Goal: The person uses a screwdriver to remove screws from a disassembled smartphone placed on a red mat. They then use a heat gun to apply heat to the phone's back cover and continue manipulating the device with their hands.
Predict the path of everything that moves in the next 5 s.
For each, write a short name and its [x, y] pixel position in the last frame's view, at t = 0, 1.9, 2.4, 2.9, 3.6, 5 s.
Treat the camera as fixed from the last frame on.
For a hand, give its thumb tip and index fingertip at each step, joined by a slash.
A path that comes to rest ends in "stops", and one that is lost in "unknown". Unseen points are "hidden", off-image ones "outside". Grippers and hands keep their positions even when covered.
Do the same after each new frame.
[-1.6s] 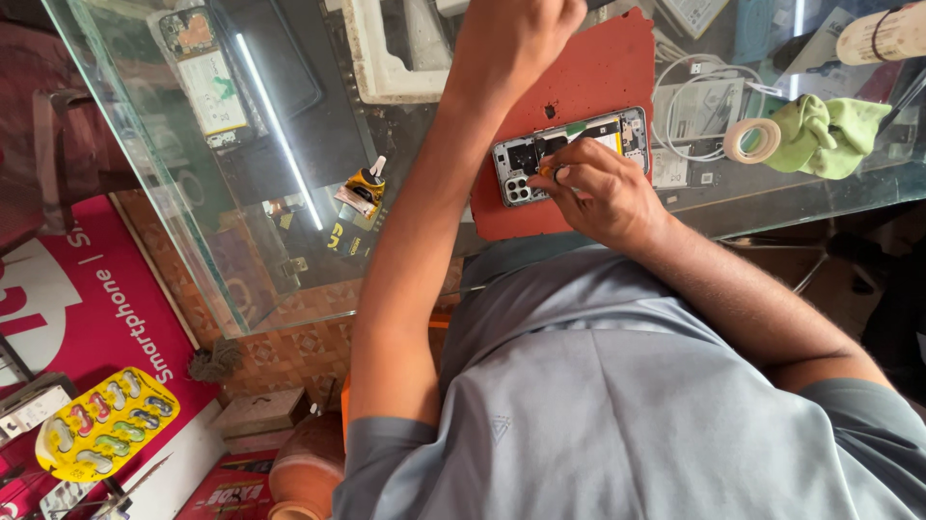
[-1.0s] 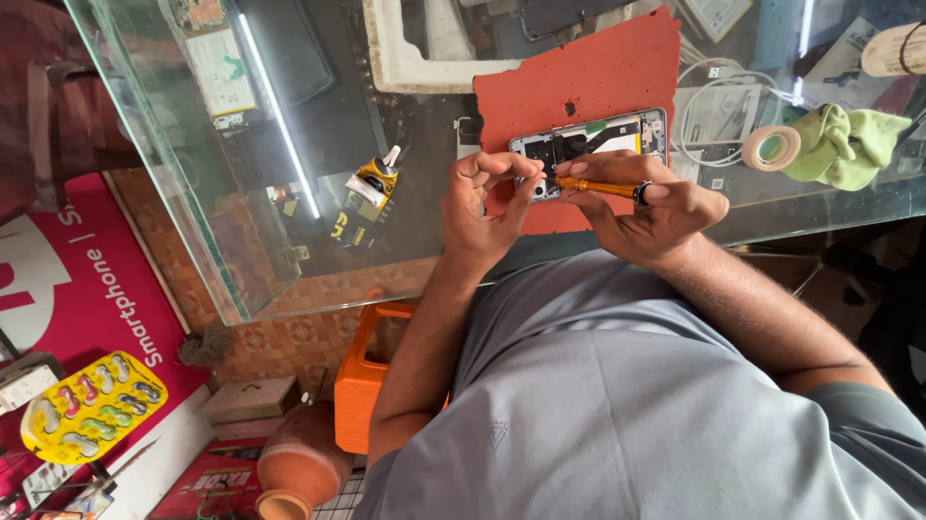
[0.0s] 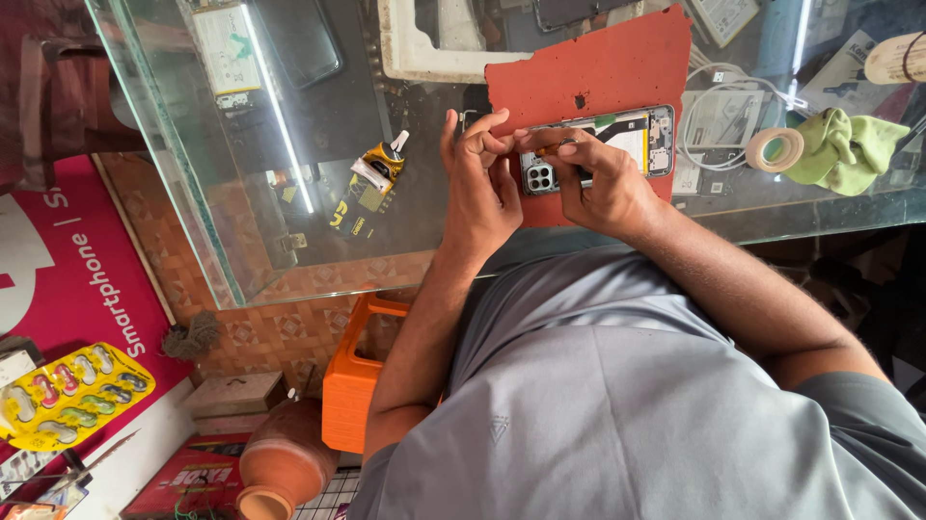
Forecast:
orange precision screwdriver: [547, 150] [558, 159] [784, 133] [758, 181] [733, 132] [706, 104]
right hand: [554, 155]/[559, 145] [547, 172]/[547, 158] [749, 137]/[858, 140] [716, 179]/[829, 202] [715, 137]/[787, 133] [673, 103]/[748, 77]

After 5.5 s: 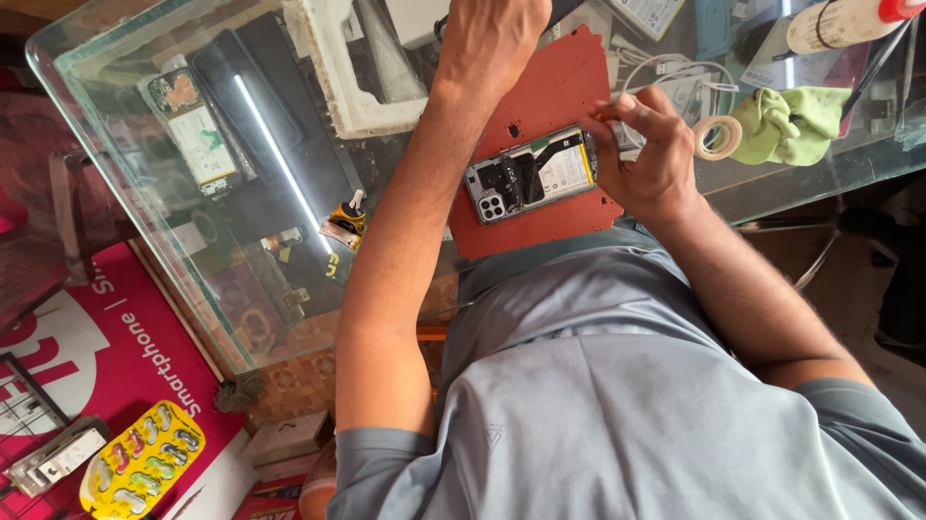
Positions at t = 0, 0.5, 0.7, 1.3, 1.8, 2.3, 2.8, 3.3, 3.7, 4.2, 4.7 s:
orange precision screwdriver: [605, 111] [598, 112] [613, 110] [644, 177] [628, 170] [623, 125] [616, 113] [611, 108] [627, 111] [624, 112] [644, 171]
right hand: [585, 119]/[627, 94] [596, 125]/[618, 99] [600, 120]/[638, 97] [621, 174]/[703, 189] [618, 168]/[664, 163] [625, 132]/[649, 121] [606, 126]/[646, 103] [604, 123]/[636, 98] [601, 116]/[650, 93] [611, 118]/[647, 100] [616, 176]/[694, 169]

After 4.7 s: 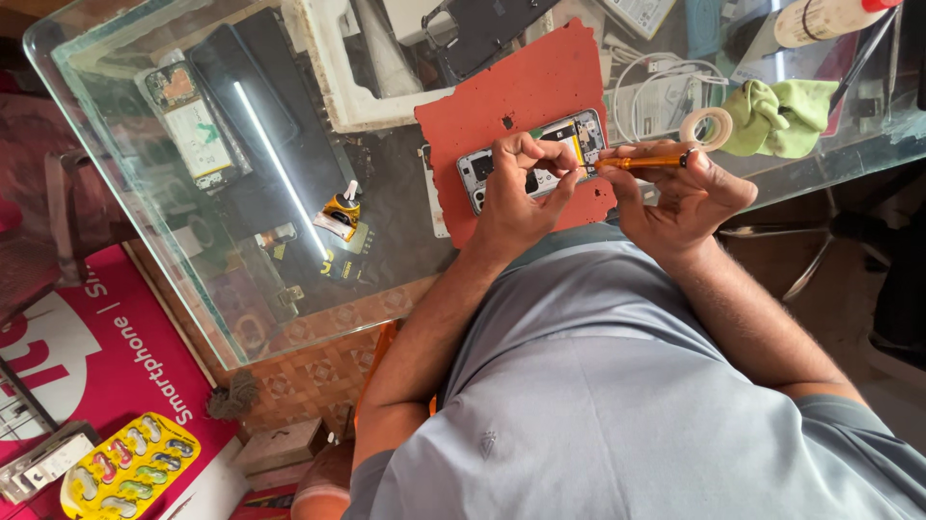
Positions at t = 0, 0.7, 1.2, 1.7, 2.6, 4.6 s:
orange precision screwdriver: [639, 162] [621, 161] [624, 168] [619, 171] [608, 171] [621, 167]
left hand: [577, 173]/[538, 152] [583, 166]/[549, 148] [559, 172]/[571, 151] [563, 176]/[573, 157] [583, 171]/[573, 148] outside/[525, 9]
right hand: [612, 168]/[689, 158] [617, 170]/[663, 155] [623, 174]/[655, 167] [622, 175]/[648, 166] [596, 171]/[628, 159] [592, 172]/[648, 159]

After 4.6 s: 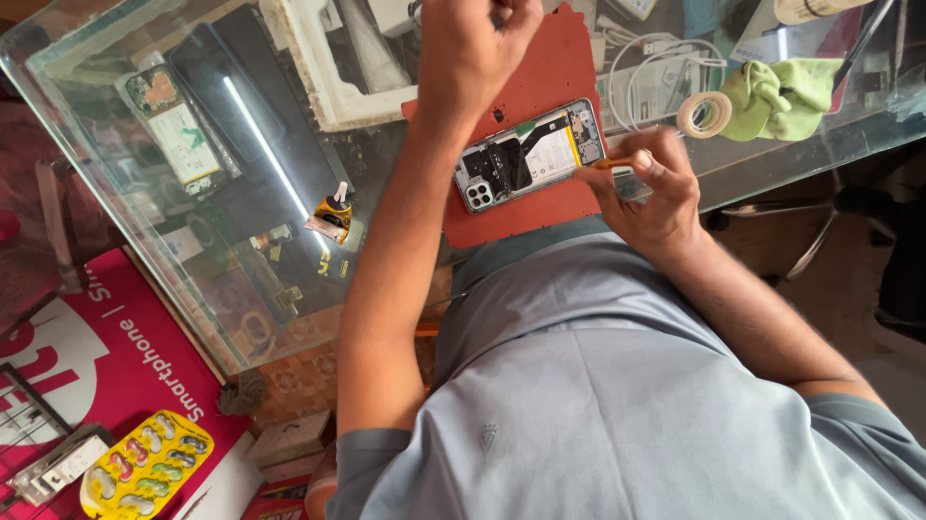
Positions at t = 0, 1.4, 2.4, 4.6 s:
orange precision screwdriver: [612, 163] [626, 182] [626, 136] [618, 130]
left hand: outside/[508, 0] [568, 184]/[536, 174] [570, 151]/[580, 122] outside
right hand: [583, 168]/[639, 157] [608, 192]/[674, 179] [628, 141]/[656, 130] [612, 133]/[645, 114]

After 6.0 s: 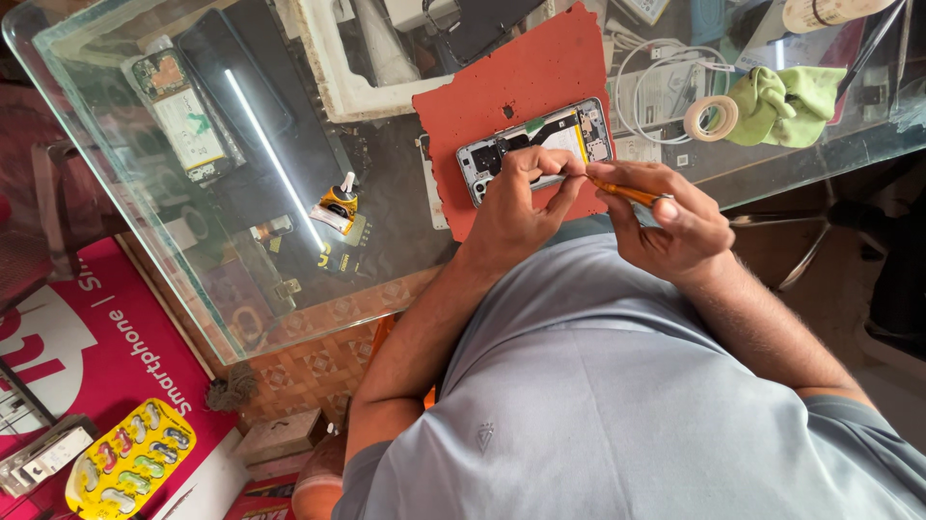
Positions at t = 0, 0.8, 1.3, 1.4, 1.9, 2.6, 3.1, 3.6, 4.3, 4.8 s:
orange precision screwdriver: [628, 194] [607, 124] [597, 120] [599, 120] [600, 124] [641, 111] [663, 139] [654, 140] [640, 149] [620, 156]
left hand: [580, 180]/[550, 162] [548, 148]/[568, 114] [594, 178]/[568, 120] [593, 176]/[569, 119] [594, 176]/[569, 123] [583, 149]/[578, 124] [584, 148]/[588, 121] [581, 148]/[588, 122] [379, 175]/[392, 154] [374, 162]/[386, 142]
right hand: [605, 193]/[663, 195] [609, 131]/[641, 108] [587, 138]/[623, 116] [594, 118]/[623, 98] [593, 121]/[616, 97] [632, 120]/[679, 89] [649, 150]/[709, 117] [643, 153]/[694, 124] [624, 152]/[667, 140] [617, 165]/[646, 156]

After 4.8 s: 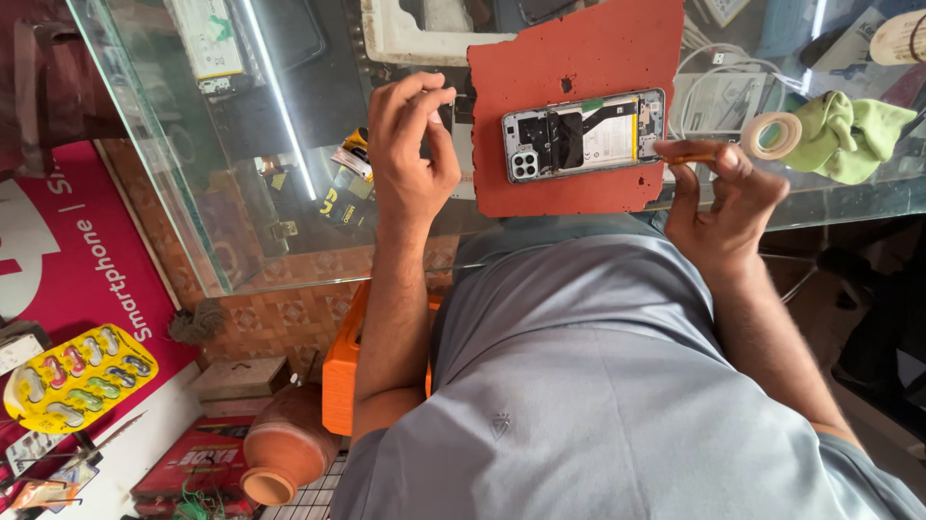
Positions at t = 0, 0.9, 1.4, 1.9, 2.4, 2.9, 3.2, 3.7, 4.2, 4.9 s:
orange precision screwdriver: [689, 157] [684, 158] [696, 153] [694, 156] [679, 206] [615, 222] [560, 190] [526, 114] [527, 104] [511, 106]
right hand: [678, 167]/[723, 161] [671, 164]/[720, 150] [681, 160]/[730, 146] [678, 159]/[736, 144] [651, 199]/[748, 204] [593, 223]/[662, 231] [559, 191]/[582, 181] [537, 114]/[530, 99] [504, 112]/[530, 68] [508, 113]/[518, 77]

